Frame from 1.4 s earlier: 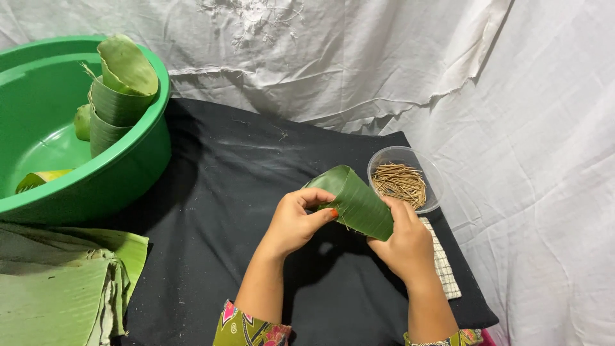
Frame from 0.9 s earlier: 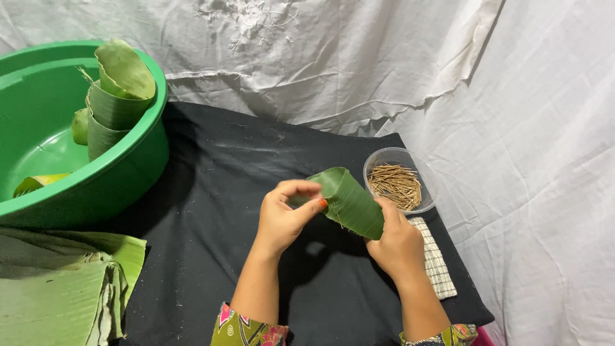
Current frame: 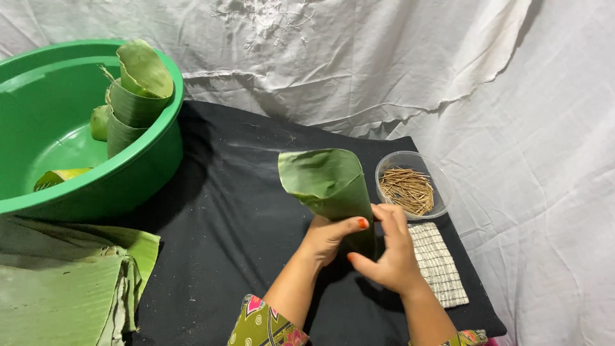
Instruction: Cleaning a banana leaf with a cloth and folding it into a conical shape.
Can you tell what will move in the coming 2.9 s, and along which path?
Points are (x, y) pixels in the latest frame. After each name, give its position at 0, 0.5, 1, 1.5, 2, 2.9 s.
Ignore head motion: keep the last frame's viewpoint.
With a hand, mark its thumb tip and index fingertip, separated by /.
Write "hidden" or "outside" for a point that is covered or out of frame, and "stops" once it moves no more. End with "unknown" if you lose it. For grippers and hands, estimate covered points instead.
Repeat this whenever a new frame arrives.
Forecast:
green banana leaf cone: (336, 197) (374, 230) (405, 216) (404, 217) (391, 219) (133, 104)
left hand: (361, 227)/(361, 208) (360, 276)/(383, 250) (368, 231)/(382, 265) (366, 219)/(372, 248) (349, 217)/(349, 245) (84, 131)/(95, 138)
right hand: (353, 257)/(369, 207) (380, 282)/(375, 230) (399, 249)/(407, 201) (479, 222)/(429, 188) (471, 210)/(421, 184) (200, 86)/(146, 68)

